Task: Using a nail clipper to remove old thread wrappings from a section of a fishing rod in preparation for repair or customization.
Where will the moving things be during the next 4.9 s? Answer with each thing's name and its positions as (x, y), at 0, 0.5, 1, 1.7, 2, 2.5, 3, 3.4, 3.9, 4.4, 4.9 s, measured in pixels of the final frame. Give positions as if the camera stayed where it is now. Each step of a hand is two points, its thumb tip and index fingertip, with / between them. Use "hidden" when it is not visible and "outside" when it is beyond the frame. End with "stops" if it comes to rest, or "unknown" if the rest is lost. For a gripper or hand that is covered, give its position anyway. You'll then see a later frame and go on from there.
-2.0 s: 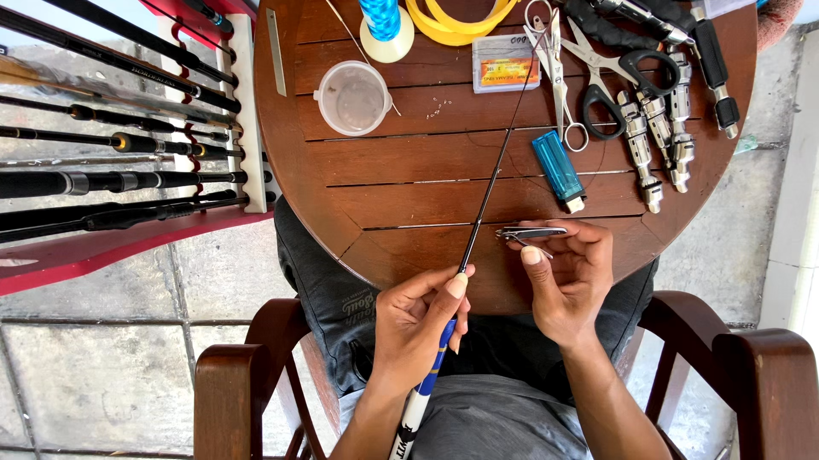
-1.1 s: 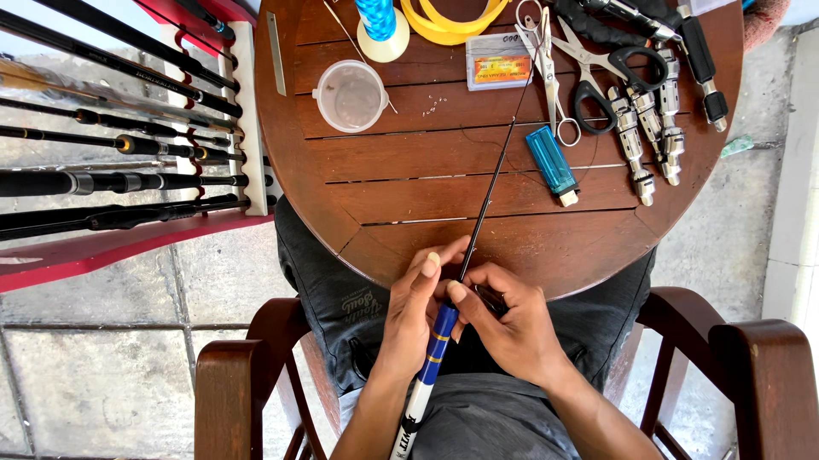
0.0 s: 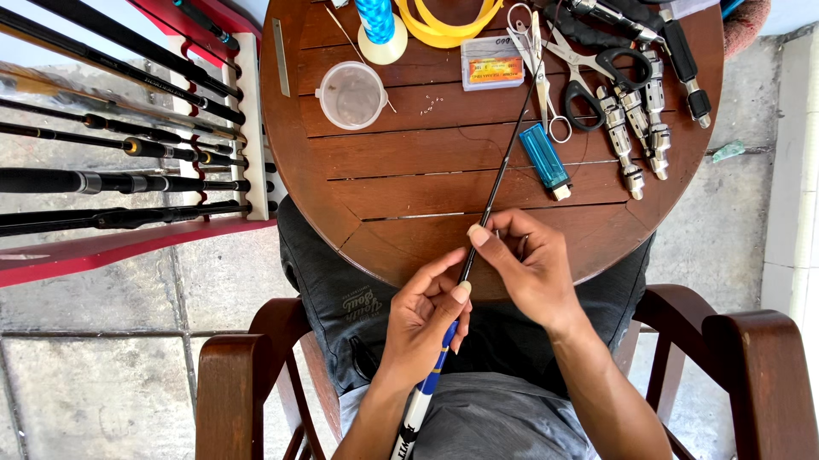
blue and white telescopic fishing rod: (463, 277) (462, 280) (462, 277) (457, 278) stops
metal nail clipper: (521, 244) (540, 215) (524, 225) (512, 247) (520, 236) (518, 216) (508, 240) (514, 235) (505, 222) (506, 218) (506, 233)
left hand: (465, 289)/(464, 250) (464, 296)/(466, 254) (464, 291)/(465, 258) (460, 288)/(452, 237) (463, 291)/(456, 238) (465, 290)/(459, 240) (463, 287)/(457, 240) (460, 285)/(448, 231) (459, 283)/(456, 232) stops
right hand: (475, 231)/(479, 244) (516, 191)/(494, 195) (496, 208)/(479, 218) (480, 233)/(468, 244) (493, 220)/(476, 226) (488, 200)/(473, 209) (474, 225)/(462, 236) (484, 218)/(466, 222) (483, 195)/(461, 203) (482, 201)/(468, 211) (477, 220)/(465, 224)

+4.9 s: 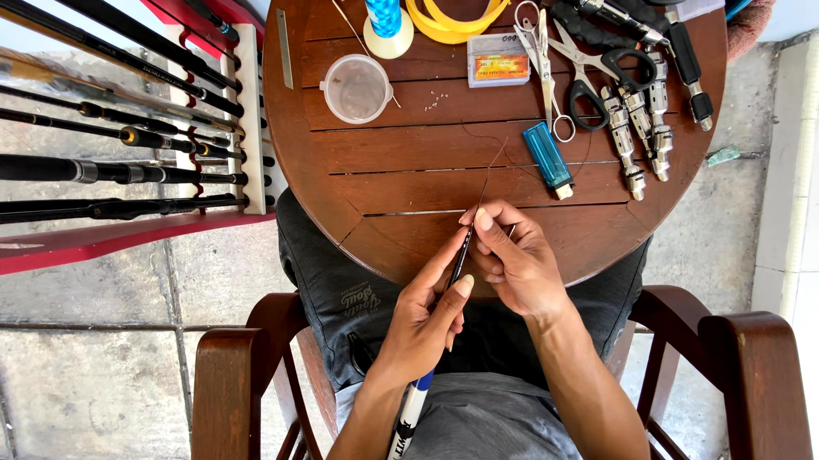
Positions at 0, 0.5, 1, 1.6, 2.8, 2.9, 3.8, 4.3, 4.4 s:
blue and white telescopic fishing rod: (453, 279) (453, 278) (437, 322) (422, 312) (409, 299) stops
metal nail clipper: (509, 233) (508, 258) (501, 252) (494, 144) (467, 90) stops
left hand: (467, 281)/(464, 230) (470, 278)/(458, 234) (452, 272)/(454, 246) (432, 268)/(433, 232) (417, 256)/(420, 228) stops
right hand: (480, 219)/(468, 223) (506, 217)/(505, 225) (490, 264)/(484, 251) (490, 135)/(495, 139) (460, 103)/(491, 94) (459, 100)/(492, 95) stops

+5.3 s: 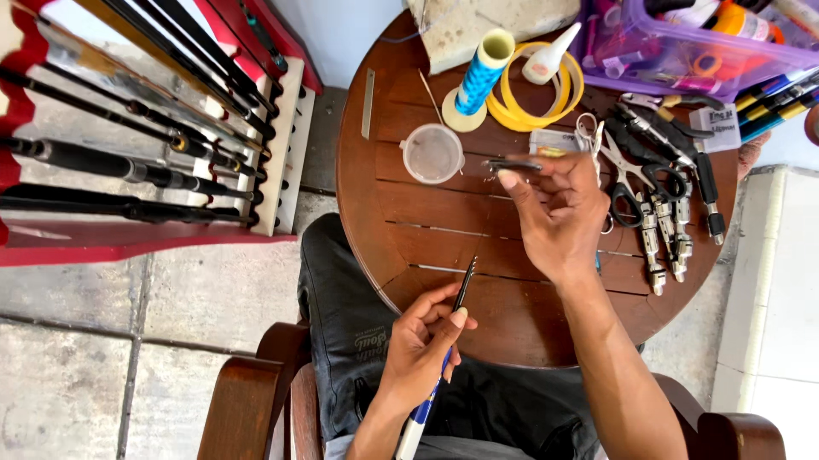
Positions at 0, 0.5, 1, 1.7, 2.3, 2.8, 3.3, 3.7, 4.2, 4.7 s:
blue and white telescopic fishing rod: (447, 356) (426, 404) (420, 407) (420, 403) (428, 397) (476, 365) (485, 374) (481, 379) stops
metal nail clipper: (513, 165) (471, 162) (464, 157) (462, 159) (521, 200) (554, 320) (551, 332) (543, 334) stops
left hand: (461, 314)/(462, 287) (463, 317)/(464, 290) (462, 315)/(463, 289) (461, 313)/(463, 287) (464, 317)/(466, 293) (496, 319)/(505, 310) (505, 329)/(509, 316) stops
right hand: (504, 175)/(537, 169) (465, 174)/(493, 166) (458, 166)/(485, 157) (455, 166)/(487, 163) (519, 205)/(546, 197) (553, 337)/(588, 333) (546, 348)/(582, 343) (539, 352)/(575, 342) (530, 349)/(539, 332) (532, 352)/(574, 349)

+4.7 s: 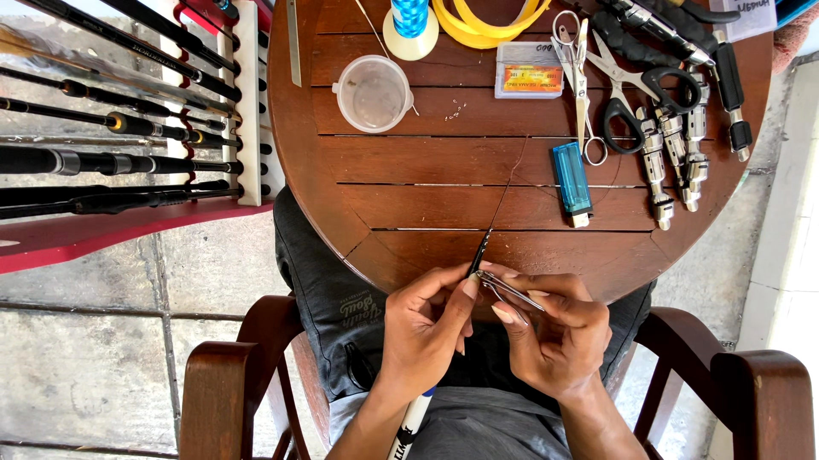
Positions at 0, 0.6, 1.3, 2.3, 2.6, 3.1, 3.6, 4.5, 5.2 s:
blue and white telescopic fishing rod: (448, 342) (447, 343) (456, 338) (457, 333) (458, 333) (460, 334) (461, 335) (461, 335) (450, 307)
metal nail clipper: (509, 290) (508, 291) (523, 297) (517, 292) (516, 293) (522, 290) (528, 293) (534, 293) (519, 278)
left hand: (472, 284)/(481, 269) (472, 285)/(483, 268) (473, 292)/(485, 278) (474, 286)/(485, 274) (475, 286)/(486, 274) (476, 287)/(489, 273) (477, 288)/(490, 274) (478, 288)/(490, 273) (436, 257)/(472, 238)
right hand: (502, 311)/(548, 306) (499, 310)/(548, 306) (522, 327)/(569, 312) (514, 320)/(559, 304) (511, 317)/(531, 299) (522, 319)/(568, 305) (527, 323)/(576, 307) (530, 323)/(583, 308) (504, 279)/(496, 267)

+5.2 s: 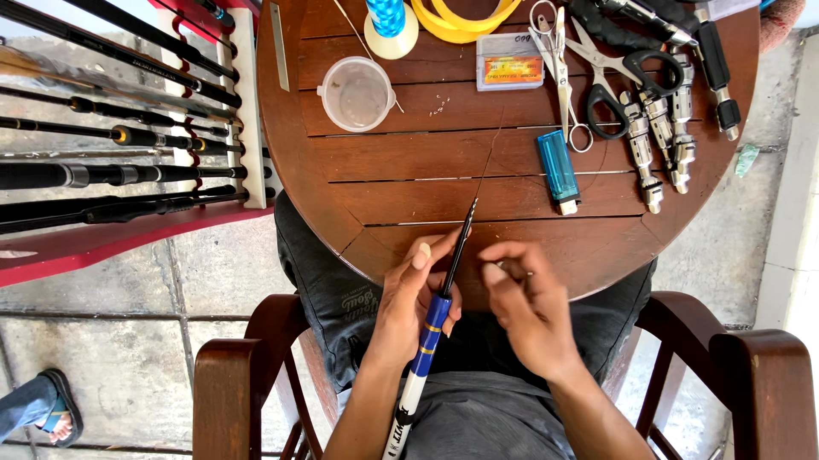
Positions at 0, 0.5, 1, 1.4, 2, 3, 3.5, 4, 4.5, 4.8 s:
blue and white telescopic fishing rod: (442, 299) (452, 316) (458, 331) (471, 317) (492, 306) (437, 346) (433, 349) (420, 340) (396, 319) (395, 313)
metal nail clipper: (507, 268) (522, 256) (566, 202) (598, 157) (651, 107) (503, 280) (521, 257) (498, 272) (493, 161) (473, 106)
left hand: (424, 252)/(462, 232) (432, 258)/(471, 256) (450, 317)/(469, 312) (454, 323)/(477, 314) (461, 342)/(487, 338) (447, 301)/(462, 282) (444, 304)/(455, 268) (430, 293)/(442, 264) (399, 274)/(408, 245) (396, 269)/(408, 240)
right hand: (493, 270)/(485, 258) (465, 240)/(472, 266) (506, 184)/(522, 223) (536, 133)/(542, 170) (585, 80)/(594, 125) (457, 262)/(469, 294) (468, 243)/(471, 251) (458, 270)/(470, 248) (480, 159)/(487, 170) (465, 118)/(507, 79)

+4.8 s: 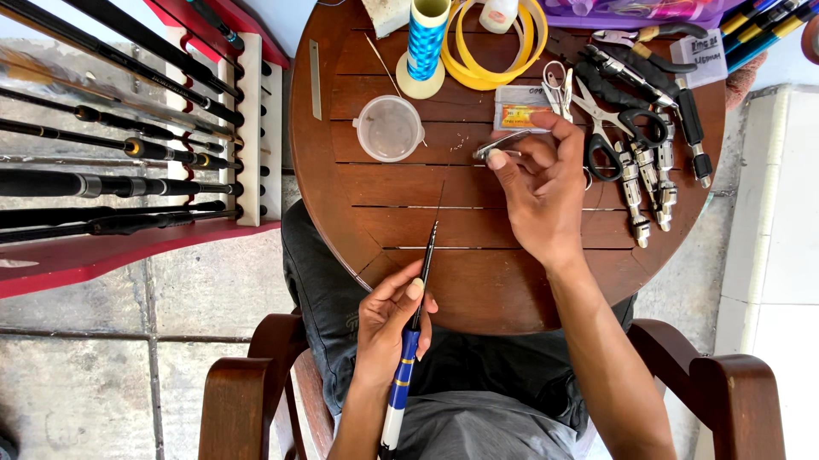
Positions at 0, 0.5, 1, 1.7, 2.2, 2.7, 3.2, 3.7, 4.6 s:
right hand: (493, 154)/(531, 124) (482, 157)/(510, 143) stops

